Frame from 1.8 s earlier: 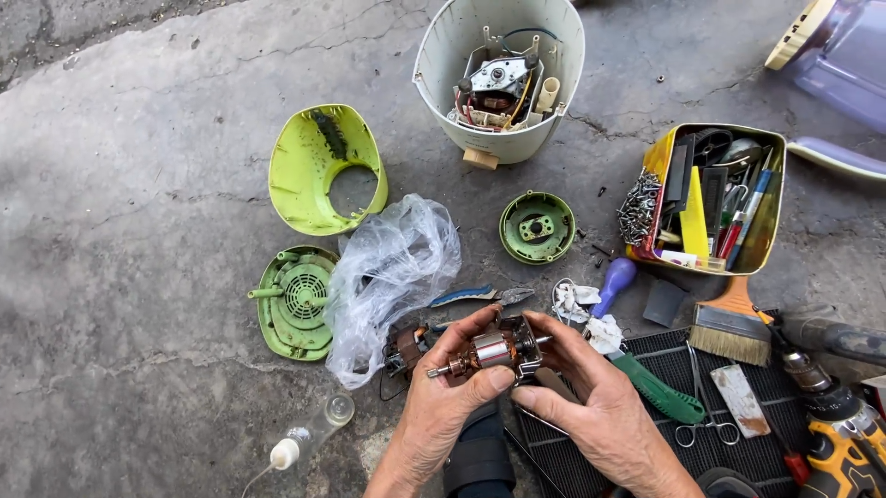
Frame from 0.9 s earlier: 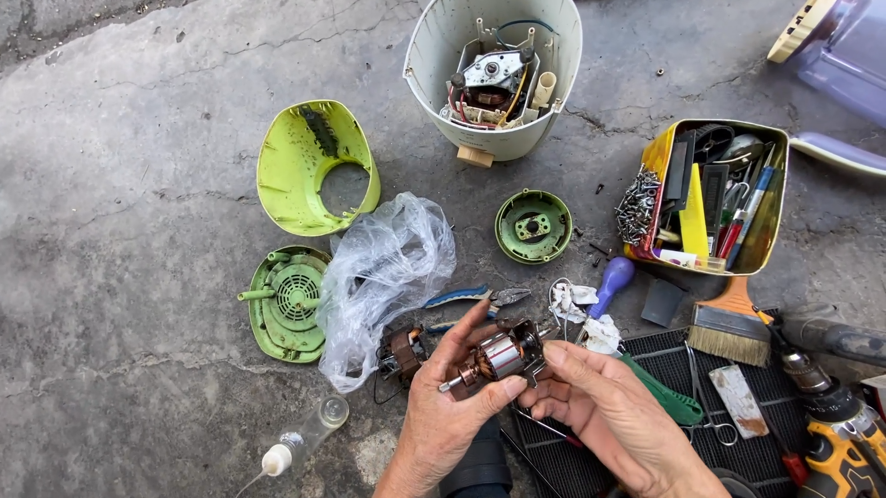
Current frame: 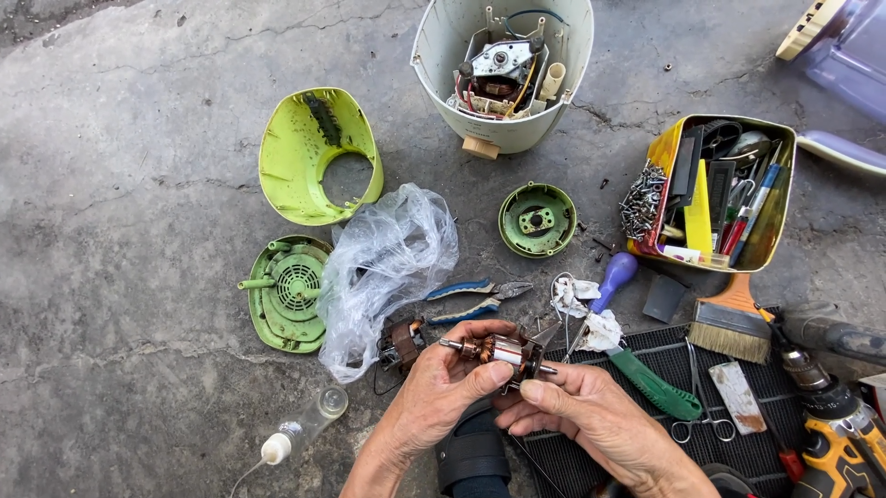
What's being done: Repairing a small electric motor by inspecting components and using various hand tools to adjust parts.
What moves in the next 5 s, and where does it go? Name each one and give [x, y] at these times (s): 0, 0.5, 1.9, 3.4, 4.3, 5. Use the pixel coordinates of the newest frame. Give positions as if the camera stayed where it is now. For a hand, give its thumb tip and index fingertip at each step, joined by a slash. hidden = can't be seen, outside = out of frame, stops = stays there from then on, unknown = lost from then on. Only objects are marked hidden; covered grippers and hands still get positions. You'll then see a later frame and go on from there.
motor rotor with metal end bracket: [504, 356] [513, 357] [510, 351] [493, 349] [492, 339] [493, 348]
left hand: [505, 371]/[511, 334] [511, 376]/[517, 334] [512, 365]/[510, 330] [486, 329]/[484, 336] [472, 335]/[488, 329] [455, 328]/[511, 342]
right hand: [529, 388]/[502, 383] [540, 394]/[510, 391] [552, 374]/[520, 353] [516, 386]/[516, 340] [514, 367]/[515, 337] [499, 379]/[515, 338]

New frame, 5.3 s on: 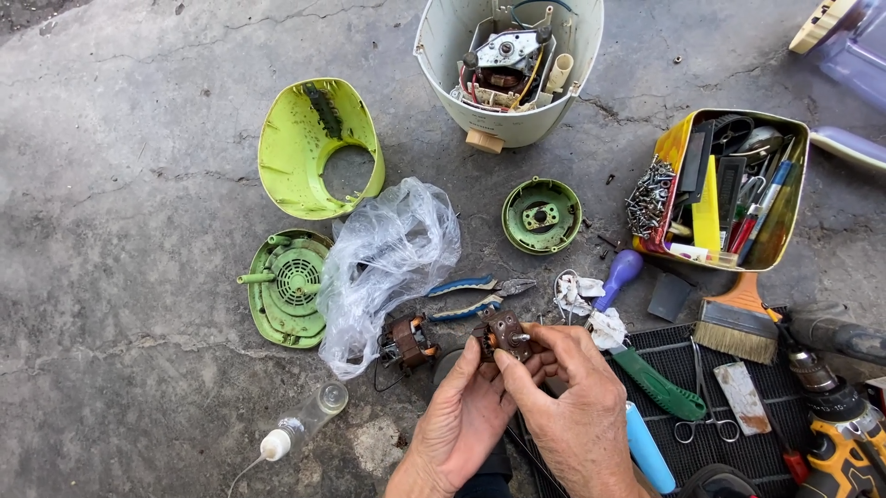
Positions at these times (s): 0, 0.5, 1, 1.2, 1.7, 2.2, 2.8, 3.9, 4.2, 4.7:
motor rotor with metal end bracket: [500, 339] [494, 344] [501, 349] [536, 366] outside outside outside outside outside outside
left hand: [472, 345]/[506, 337] [461, 333]/[500, 337] [461, 340]/[525, 357] [482, 400]/[464, 375] outside outside outside outside outside outside
right hand: [504, 370]/[523, 335] [502, 380]/[516, 338] [507, 379]/[523, 343] [547, 392]/[557, 363] outside outside outside outside outside outside

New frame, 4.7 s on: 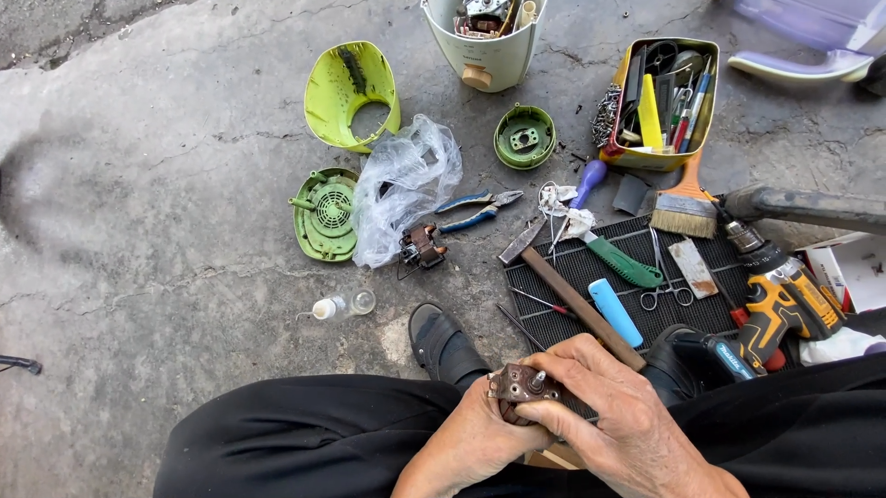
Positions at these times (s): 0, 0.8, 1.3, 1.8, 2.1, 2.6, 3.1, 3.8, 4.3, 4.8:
left hand: [548, 435]/[555, 402] [555, 423]/[548, 395] [558, 424]/[551, 394] [554, 423]/[553, 391] [558, 420]/[556, 386] [561, 401]/[547, 411] [530, 388]/[547, 400] [546, 392]/[546, 409] [546, 396]/[539, 406] [542, 388]/[540, 387]
right hand: [528, 416]/[519, 368] [529, 409]/[525, 369] [531, 413]/[525, 369] [535, 408]/[525, 366] [534, 400]/[527, 359] [537, 372]/[522, 350] [542, 358]/[521, 359] [543, 355]/[531, 389] [539, 356]/[513, 365] [547, 346]/[521, 347]

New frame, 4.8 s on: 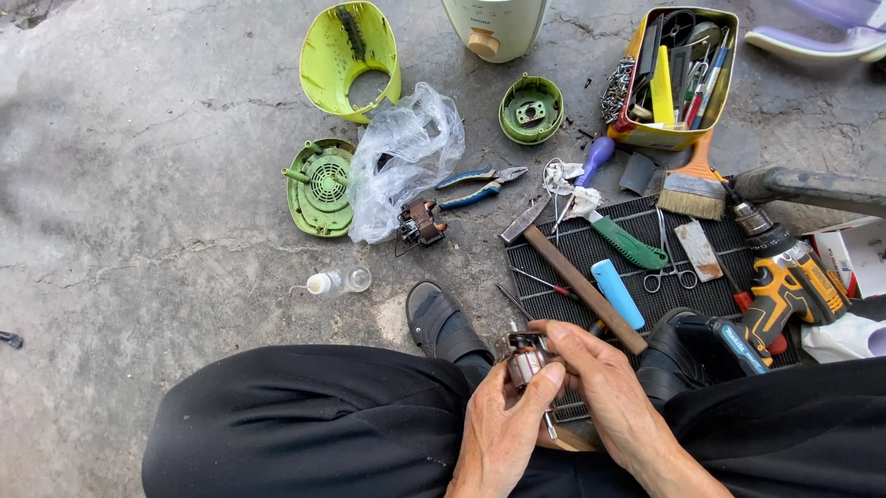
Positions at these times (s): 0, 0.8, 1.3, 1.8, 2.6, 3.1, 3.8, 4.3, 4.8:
motor rotor with metal end bracket: [527, 367] [541, 346] [541, 354] [537, 350] [540, 354] [543, 354] [541, 353] stops
left hand: [553, 375]/[549, 374] [514, 371]/[506, 326] [512, 357]/[522, 336] [503, 353]/[522, 343] [513, 355]/[518, 336] [512, 356]/[520, 338] [506, 354]/[514, 338] stops
right hand: [558, 332]/[529, 332] [560, 348]/[555, 357] [559, 344]/[543, 355] [548, 354]/[539, 355] [557, 346]/[537, 355] [562, 339]/[542, 362] [537, 368]/[539, 352] [529, 384]/[546, 344] [533, 387]/[544, 338]

